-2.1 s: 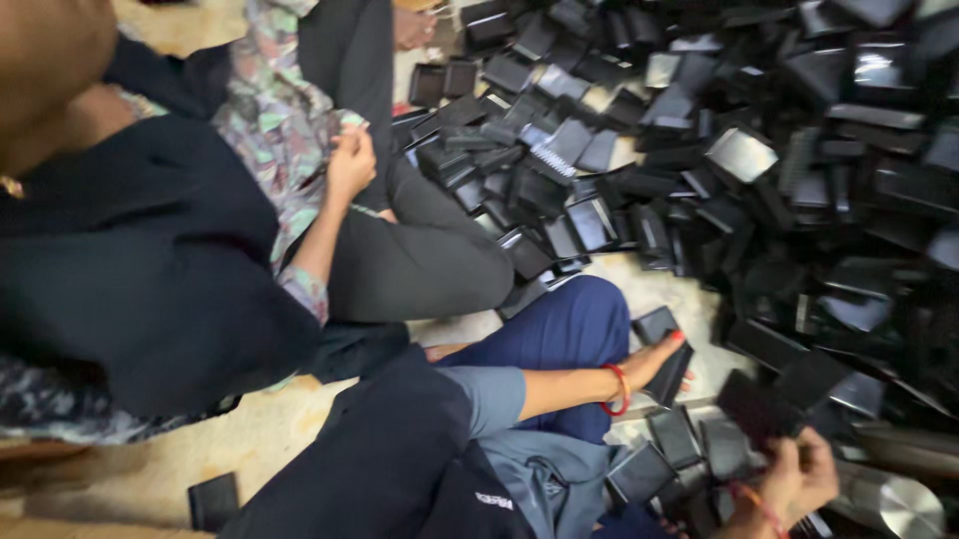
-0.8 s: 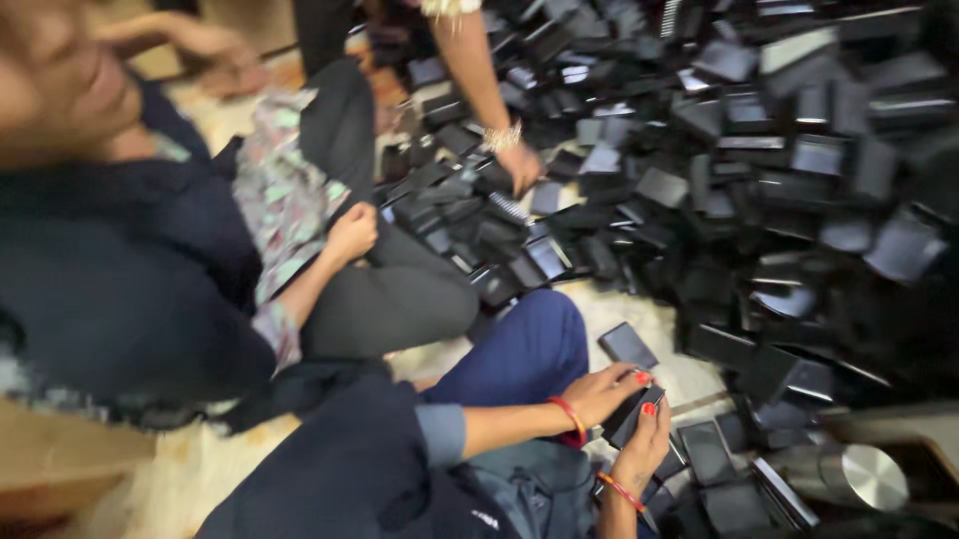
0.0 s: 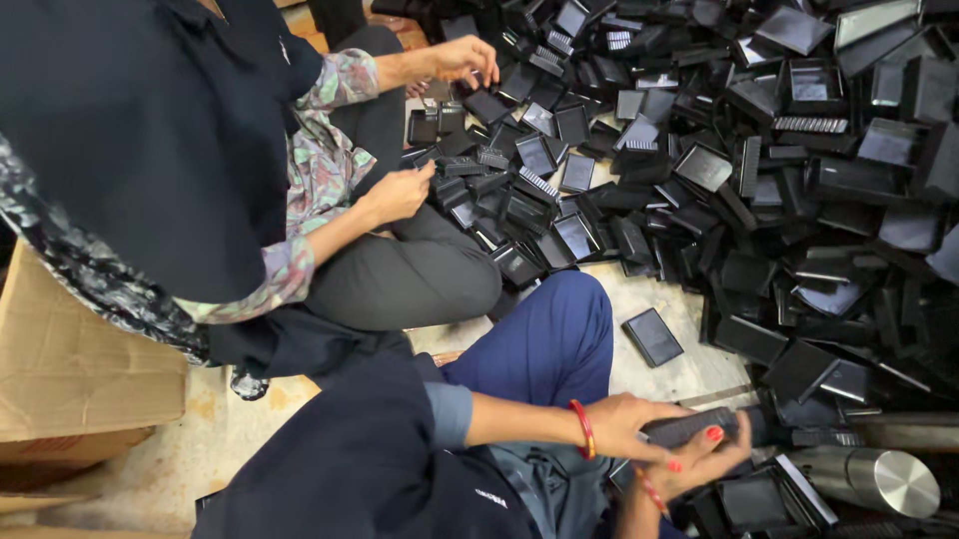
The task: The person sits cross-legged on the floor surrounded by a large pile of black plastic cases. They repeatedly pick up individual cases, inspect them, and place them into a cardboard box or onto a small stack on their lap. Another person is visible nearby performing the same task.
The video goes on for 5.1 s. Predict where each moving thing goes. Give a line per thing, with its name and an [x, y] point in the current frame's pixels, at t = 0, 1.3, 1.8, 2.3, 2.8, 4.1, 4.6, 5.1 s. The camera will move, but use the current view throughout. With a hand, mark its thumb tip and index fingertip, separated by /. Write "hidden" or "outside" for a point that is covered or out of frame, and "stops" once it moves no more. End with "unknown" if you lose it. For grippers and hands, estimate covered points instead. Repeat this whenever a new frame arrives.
black plastic case: [692, 431] [712, 436] [683, 366] [678, 345] stops
black plastic case: hidden hidden hidden hidden [734, 447] [711, 425] [691, 404] [696, 419]
left hand: [666, 463]/[688, 417] [633, 416]/[646, 381] [611, 322]/[623, 309] [624, 339]/[637, 333] [630, 338]/[642, 332] [689, 392]/[689, 372] [700, 421]/[708, 385] [696, 414]/[706, 396]
right hand: [712, 430]/[734, 414] [723, 453]/[726, 450] [686, 381]/[693, 384] [737, 364]/[751, 337] [689, 470]/[742, 435] [741, 418]/[736, 399] [711, 401]/[713, 395] [731, 407]/[723, 423]

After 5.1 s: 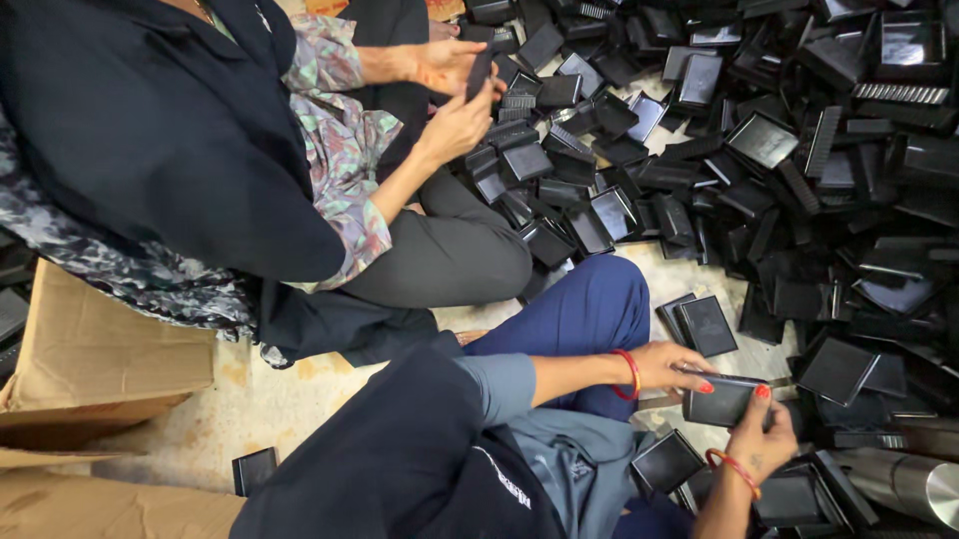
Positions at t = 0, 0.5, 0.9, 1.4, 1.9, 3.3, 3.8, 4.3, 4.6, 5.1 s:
black plastic case: [724, 400] [717, 377] [683, 367] [677, 372] [785, 419] [707, 342] stops
black plastic case: hidden hidden hidden hidden hidden [811, 508] [771, 509] [685, 423] [661, 399] [650, 396]
left hand: [724, 395]/[736, 377] [739, 330]/[731, 335] [729, 316]/[716, 330] [722, 313]/[715, 336] [673, 284]/[699, 299] [661, 308]/[684, 312] [681, 452]/[688, 442] [681, 409]/[697, 408] [673, 372]/[686, 393] [660, 387]/[666, 390]
right hand: [760, 387]/[750, 402] [729, 378]/[726, 385] [667, 375]/[671, 385] [672, 373]/[675, 383] [795, 444]/[800, 437] [775, 493]/[865, 511] [761, 486]/[825, 499] [691, 414]/[740, 429] [695, 410]/[719, 407] [667, 396]/[691, 392]

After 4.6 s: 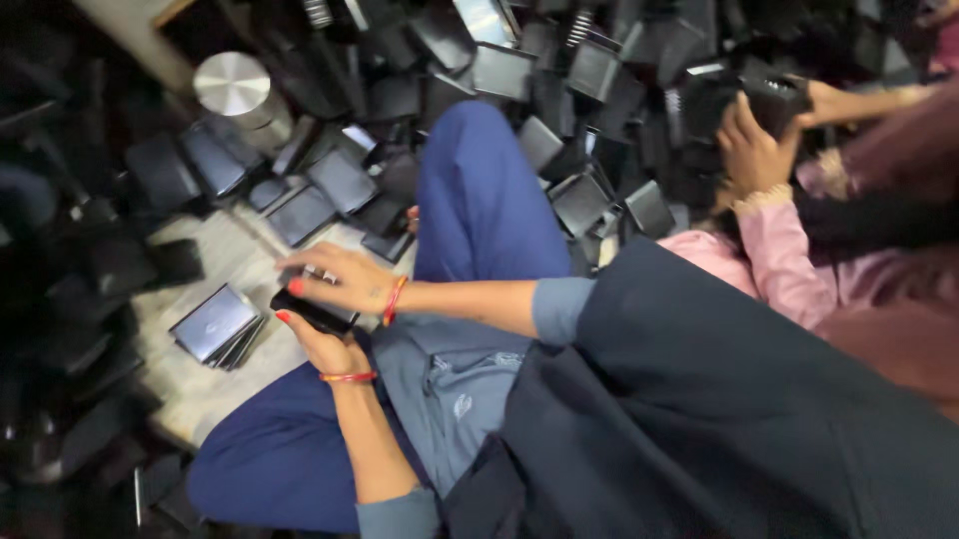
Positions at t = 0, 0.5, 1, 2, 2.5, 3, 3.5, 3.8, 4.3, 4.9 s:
black plastic case: [234, 347] [234, 347] [234, 347] hidden hidden hidden hidden hidden [318, 434] outside
black plastic case: [226, 338] [226, 338] [226, 338] hidden hidden hidden hidden hidden [353, 441] outside
black plastic case: [214, 322] [214, 322] [214, 322] [214, 322] hidden hidden hidden [269, 297] [387, 420] [373, 495]
black plastic case: [315, 310] [320, 314] [349, 276] [219, 298] [251, 274] [272, 275] [296, 283] [295, 293] [415, 395] [398, 439]
left hand: [278, 315]/[294, 278] [303, 311]/[304, 294] [374, 277]/[334, 270] [221, 285]/[167, 317] [263, 286]/[222, 306] [287, 284]/[189, 235] [317, 305]/[254, 262] [326, 309]/[231, 254] [447, 381]/[327, 432] [423, 419]/[301, 510]
right hand: [299, 290]/[281, 264] [307, 310]/[286, 287] [323, 254]/[330, 249] [222, 293]/[213, 256] [259, 288]/[225, 261] [300, 293]/[250, 271] [312, 311]/[259, 263] [321, 313]/[237, 268] [441, 407]/[315, 360] [392, 331]/[359, 353]

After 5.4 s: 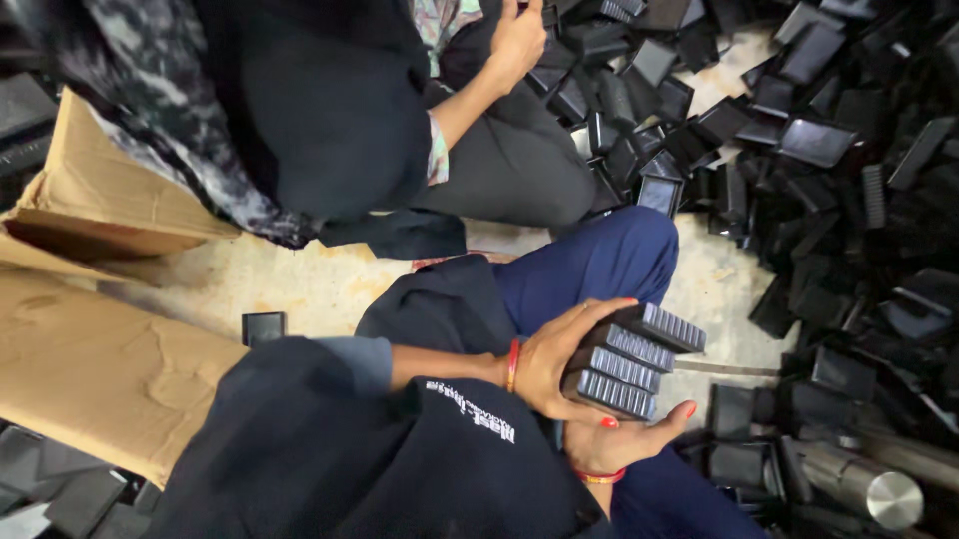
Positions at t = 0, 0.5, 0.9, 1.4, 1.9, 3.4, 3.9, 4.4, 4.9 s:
black plastic case: [664, 328] [550, 256] [182, 217] hidden hidden hidden hidden hidden hidden
black plastic case: [635, 349] [526, 265] [156, 240] hidden hidden hidden hidden hidden hidden
black plastic case: [620, 373] [506, 271] [124, 260] hidden hidden hidden hidden hidden hidden
black plastic case: [610, 395] [484, 281] [85, 272] hidden hidden hidden hidden hidden hidden
black plastic case: hidden hidden hidden hidden hidden [802, 285] [766, 322] [697, 335] [694, 372]
left hand: [607, 422]/[626, 300] [481, 309]/[500, 265] [132, 299]/[92, 241] [188, 166]/[137, 82] unknown
right hand: [692, 407]/[648, 343] [664, 349]/[631, 310] [654, 338]/[648, 314] [638, 348]/[642, 331] [623, 344]/[625, 327] [772, 283]/[823, 274] [752, 342]/[783, 334] [656, 346]/[697, 339] [676, 363]/[711, 381]

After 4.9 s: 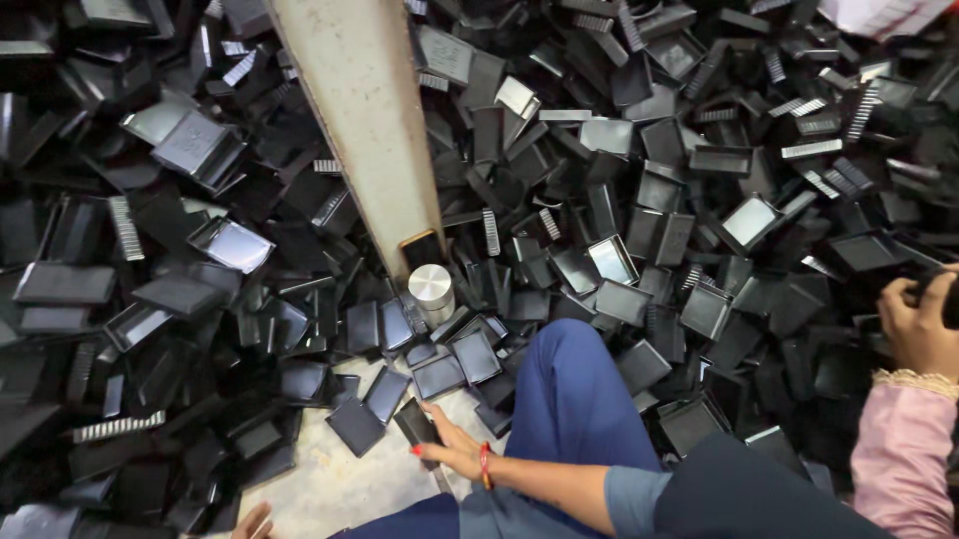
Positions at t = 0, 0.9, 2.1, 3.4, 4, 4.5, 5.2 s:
black plastic case: [418, 431] [414, 422] [402, 461] outside [435, 439] hidden hidden
black plastic case: [355, 425] [355, 425] [355, 425] [355, 425] [355, 425] [355, 425] [375, 442]
left hand: [303, 496]/[288, 482] outside [378, 465]/[367, 448] outside outside/[347, 538] outside outside
right hand: [418, 459]/[418, 407] [404, 439]/[394, 402] [397, 444]/[381, 433] outside [446, 442]/[459, 439] [404, 423]/[394, 391] [404, 446]/[396, 437]

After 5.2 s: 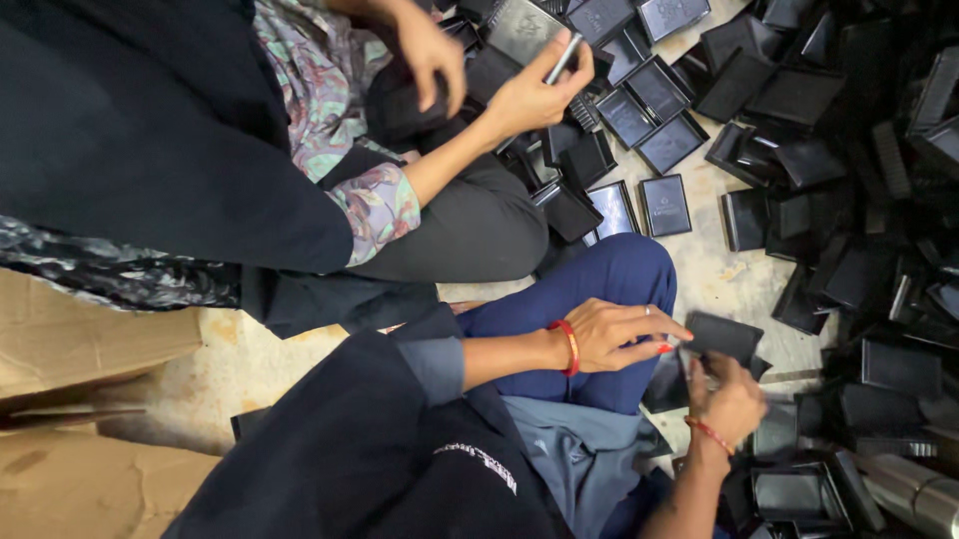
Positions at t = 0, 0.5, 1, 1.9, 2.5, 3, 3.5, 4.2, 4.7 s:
black plastic case: [719, 343] [722, 372] [756, 397] [715, 354] [726, 328] stops
black plastic case: hidden hidden hidden [725, 434] [693, 404] [711, 413] [687, 480] [646, 490] [664, 535]
black plastic case lid: hidden hidden hidden hidden [604, 177] [690, 182] [709, 468] [678, 507] outside
left hand: [662, 349]/[686, 335] [692, 374]/[739, 338] [717, 389]/[730, 373] [734, 370]/[753, 319] [785, 320]/[804, 274] [680, 182]/[664, 176] [665, 421]/[678, 401] [647, 461]/[670, 429] [630, 532]/[668, 512]
right hand: [696, 364]/[710, 360] [754, 394]/[770, 389] [770, 424]/[771, 424] [746, 426]/[747, 403] [734, 409]/[733, 385] [757, 433]/[729, 380] [732, 491]/[716, 430] [692, 510]/[697, 452] outside/[694, 537]

